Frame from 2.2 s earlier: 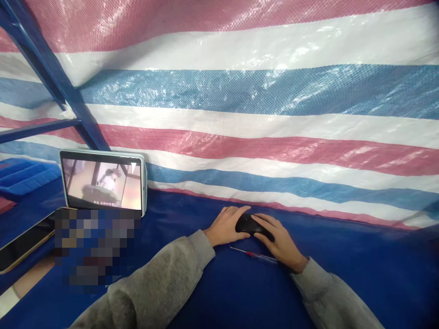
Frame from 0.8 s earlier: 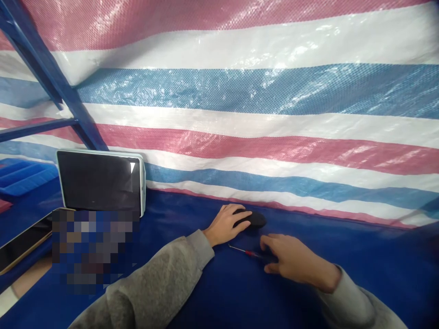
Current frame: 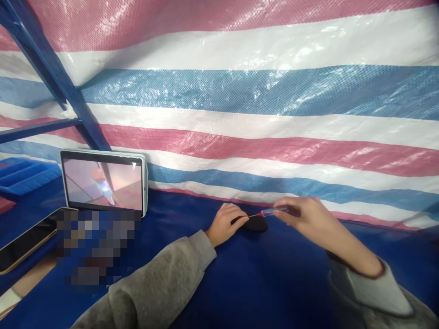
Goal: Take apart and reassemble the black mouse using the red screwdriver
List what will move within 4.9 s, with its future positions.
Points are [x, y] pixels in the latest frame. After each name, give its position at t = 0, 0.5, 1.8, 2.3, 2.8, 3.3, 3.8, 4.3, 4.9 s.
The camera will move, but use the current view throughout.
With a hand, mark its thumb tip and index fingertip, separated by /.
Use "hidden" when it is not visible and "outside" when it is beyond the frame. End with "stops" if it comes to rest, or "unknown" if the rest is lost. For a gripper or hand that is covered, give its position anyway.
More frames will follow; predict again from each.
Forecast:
small red screwdriver: [264, 213] [266, 211] [266, 213] [264, 214] [263, 216] [272, 205] [279, 206] [276, 207] [275, 207]
left hand: [249, 218]/[249, 219] [250, 219]/[248, 219] [252, 223]/[248, 222] [253, 224]/[248, 223] [254, 228]/[248, 225] [255, 230]/[256, 217] [254, 232]/[258, 219] stops
right hand: [274, 209]/[273, 212] [276, 209]/[274, 211] [270, 212]/[267, 213] [268, 212]/[266, 213] [268, 215]/[265, 216] [276, 204]/[274, 204] [282, 198]/[283, 204] [277, 200]/[280, 207] [276, 201]/[278, 208]

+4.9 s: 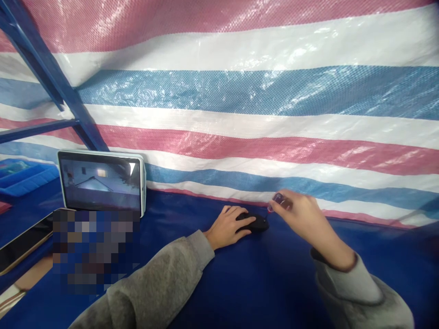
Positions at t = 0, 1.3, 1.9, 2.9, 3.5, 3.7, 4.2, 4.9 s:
black computer mouse: [252, 222] [252, 223] [252, 222] [252, 223] [257, 225] stops
small red screwdriver: [272, 207] [273, 208] [274, 210] [273, 210] [276, 211] [280, 212] stops
right hand: [272, 201]/[275, 207] [272, 201]/[271, 199] [278, 203]/[272, 199] [275, 200]/[271, 202] [276, 197]/[277, 203] [284, 202]/[278, 203] [283, 206]/[278, 206] [277, 202]/[275, 207]

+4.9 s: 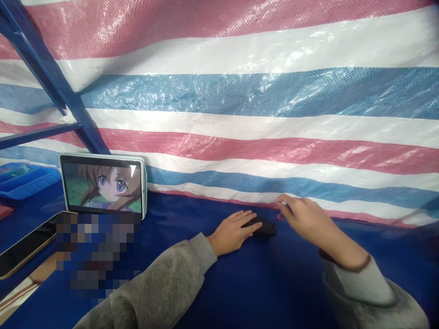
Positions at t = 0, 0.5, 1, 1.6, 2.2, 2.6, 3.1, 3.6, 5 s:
right hand: [278, 203]/[276, 207] [281, 203]/[277, 206] [278, 202]/[279, 207] [277, 203]/[275, 206] [276, 199]/[280, 208] [276, 200]/[276, 199] [277, 199]/[274, 197] [277, 199]/[278, 203] [279, 201]/[277, 199]

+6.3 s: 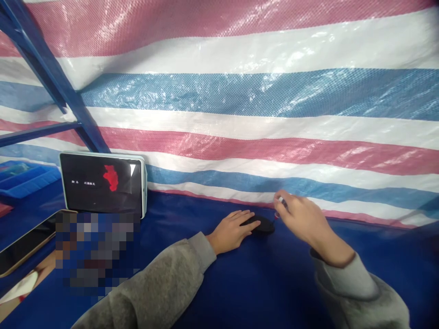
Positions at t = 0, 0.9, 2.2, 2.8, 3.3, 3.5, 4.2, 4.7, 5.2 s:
small red screwdriver: [278, 213] [278, 213] [243, 258] stops
left hand: [252, 233]/[261, 223] [251, 232]/[262, 223] [244, 213]/[250, 215] [242, 221]/[248, 216] [243, 220]/[247, 221] [243, 219]/[247, 221] [242, 216]/[245, 215] [241, 219]/[248, 218] [243, 219]/[248, 219]
right hand: [277, 201]/[276, 201] [277, 200]/[275, 201] [258, 236]/[257, 220] [257, 232]/[259, 221] stops

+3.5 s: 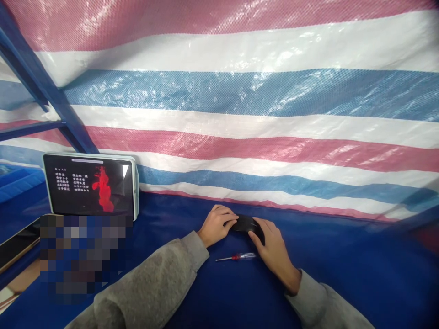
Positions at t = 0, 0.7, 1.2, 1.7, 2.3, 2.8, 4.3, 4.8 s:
left hand: [237, 219]/[241, 220] [235, 215]/[238, 214] [234, 219]/[242, 217] [237, 218]/[241, 218] [236, 217]/[240, 218] [233, 212]/[239, 213] [244, 230]/[245, 215] [244, 227]/[247, 212]
right hand: [251, 231]/[252, 219] [250, 231]/[252, 219] [250, 231]/[252, 219] [250, 231]/[252, 219] [250, 231]/[251, 219] [250, 231]/[252, 219] [253, 232]/[253, 215] [255, 233]/[258, 240]

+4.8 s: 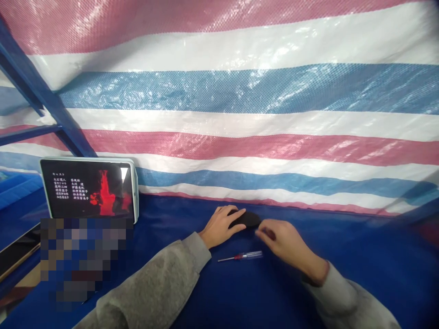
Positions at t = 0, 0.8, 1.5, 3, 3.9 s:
small red screwdriver: [240, 257] [265, 208] [265, 210] stops
left hand: [245, 226]/[247, 211] [249, 233]/[250, 218] stops
right hand: [256, 232]/[259, 238] [268, 197]/[269, 201] [268, 201]/[270, 209] [268, 198]/[260, 198] [270, 203]/[259, 201]

